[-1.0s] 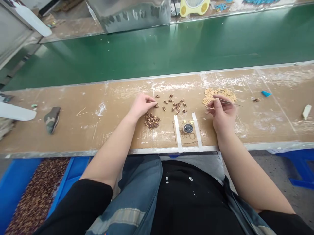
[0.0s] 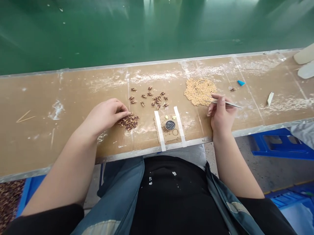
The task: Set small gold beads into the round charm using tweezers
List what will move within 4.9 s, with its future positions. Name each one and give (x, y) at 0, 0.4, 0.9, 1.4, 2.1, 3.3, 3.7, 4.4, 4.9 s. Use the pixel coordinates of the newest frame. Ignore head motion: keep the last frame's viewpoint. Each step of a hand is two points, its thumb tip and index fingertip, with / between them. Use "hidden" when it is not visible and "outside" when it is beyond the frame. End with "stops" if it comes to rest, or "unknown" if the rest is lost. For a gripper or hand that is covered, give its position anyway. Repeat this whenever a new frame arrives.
metal tweezers: (227, 103) (224, 105) (219, 108) (218, 109) (218, 108) (184, 113) (188, 113) (194, 115) (191, 124)
left hand: (130, 112)/(126, 117) (138, 105)/(136, 108) (165, 98)/(162, 100) (166, 103)/(164, 101) (169, 103)/(165, 102) (174, 115)/(174, 112) (172, 114)/(173, 113) (174, 116)/(175, 114) (169, 106)/(170, 103)
right hand: (223, 94)/(210, 98) (213, 97)/(209, 102) (205, 103)/(205, 105) (204, 104)/(205, 106) (205, 102)/(206, 107) (187, 104)/(182, 112) (185, 105)/(181, 112) (185, 107)/(183, 114) (184, 118)/(181, 123)

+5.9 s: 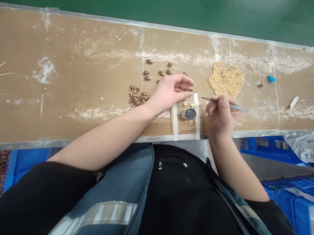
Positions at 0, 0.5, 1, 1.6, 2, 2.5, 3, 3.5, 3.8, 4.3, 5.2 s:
metal tweezers: (226, 104) (223, 95) (222, 94) (216, 94) (216, 94) (216, 96) (222, 95) (228, 94) (237, 91) (228, 86) (220, 91)
left hand: (190, 95)/(193, 88) (193, 96)/(194, 95) (189, 92)/(194, 86) (190, 94)/(195, 89) (189, 95)/(194, 88) (190, 96)/(193, 89) (189, 94)/(192, 88) (189, 92)/(191, 85) (182, 96)/(189, 87) (180, 94)/(189, 87) (197, 92)/(197, 97)
right hand: (221, 95)/(209, 101) (227, 84)/(213, 92) (222, 85)/(207, 92) (214, 85)/(201, 91) (212, 85)/(200, 91) (210, 85)/(199, 96) (221, 83)/(207, 90) (231, 83)/(214, 87) (238, 77)/(222, 86) (216, 78)/(214, 84) (216, 85)/(208, 91)

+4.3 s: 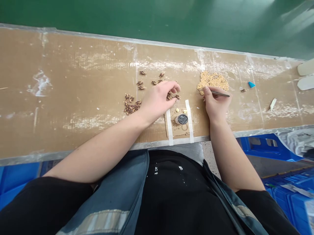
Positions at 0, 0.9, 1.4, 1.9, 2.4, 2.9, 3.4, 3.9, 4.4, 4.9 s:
metal tweezers: (214, 93) (207, 98) (207, 98) (207, 98) (215, 99) (214, 116) (211, 119) (208, 121) (216, 112) (209, 104)
left hand: (172, 101)/(180, 95) (187, 99)/(188, 104) (186, 98)/(186, 104) (185, 98)/(187, 103) (181, 82)/(181, 89) (146, 108)/(144, 108) (153, 105)/(153, 106) (177, 82)/(179, 83) (184, 99)/(188, 94) (182, 107)/(185, 99)
right hand: (203, 86)/(203, 91) (202, 93)/(197, 97) (203, 92)/(196, 97) (204, 92)/(195, 98) (213, 93)/(201, 99) (210, 108)/(197, 114) (200, 111)/(190, 117) (192, 112)/(188, 118) (214, 103)/(199, 110) (206, 96)/(193, 101)

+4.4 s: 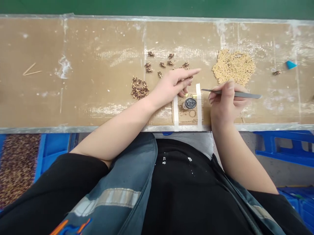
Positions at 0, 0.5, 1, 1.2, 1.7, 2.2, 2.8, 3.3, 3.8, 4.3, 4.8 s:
metal tweezers: (232, 93) (224, 85) (223, 86) (222, 85) (223, 85) (246, 82) (239, 81) (239, 82) (228, 80) (236, 90) (234, 92)
small round bronze charm: (189, 84) (194, 86) (194, 86) (194, 86) (194, 85) (192, 84) hidden hidden (197, 85) (200, 87) (202, 91)
left hand: (195, 81)/(200, 76) (191, 91)/(196, 82) (192, 91)/(196, 85) (192, 91)/(196, 85) (191, 90)/(196, 85) (189, 89)/(192, 83) (184, 87)/(184, 85) (194, 84)/(197, 84) (197, 89)/(197, 90) (203, 91)/(202, 91) (202, 96)/(204, 94)
right hand: (229, 81)/(211, 92) (221, 74)/(205, 84) (217, 75)/(204, 85) (218, 74)/(203, 86) (220, 73)/(205, 83) (254, 67)/(232, 74) (225, 74)/(223, 79) (229, 71)/(219, 81) (225, 68)/(210, 82) (225, 89)/(212, 89) (226, 95)/(213, 94)

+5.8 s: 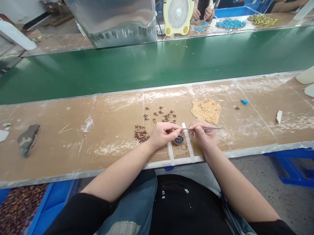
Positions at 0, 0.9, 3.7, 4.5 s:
metal tweezers: (202, 129) (202, 135) (181, 125) (240, 144)
left hand: (181, 130)/(183, 133) (173, 116)/(175, 117) unknown
right hand: (194, 127)/(189, 130) (194, 132)/(189, 137) (174, 135)/(168, 120) (226, 139)/(210, 131)

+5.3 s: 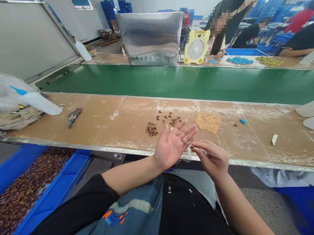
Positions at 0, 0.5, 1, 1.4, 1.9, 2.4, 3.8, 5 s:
metal tweezers: (201, 149) (207, 159) (218, 154) (214, 156) (212, 150) (206, 137) (196, 136) (195, 137)
left hand: (168, 121)/(187, 121) (189, 136)/(189, 143) (188, 134)/(186, 144) (189, 135)/(187, 145) (189, 135)/(188, 144) (166, 125)/(166, 128) (151, 134)/(153, 137) (156, 134)/(157, 138)
right hand: (193, 147)/(189, 146) (199, 155)/(192, 149) (201, 150)/(200, 145) (200, 152)/(197, 147) (200, 148)/(198, 144) (204, 133)/(198, 134) (192, 133)/(187, 136) (189, 135)/(186, 137)

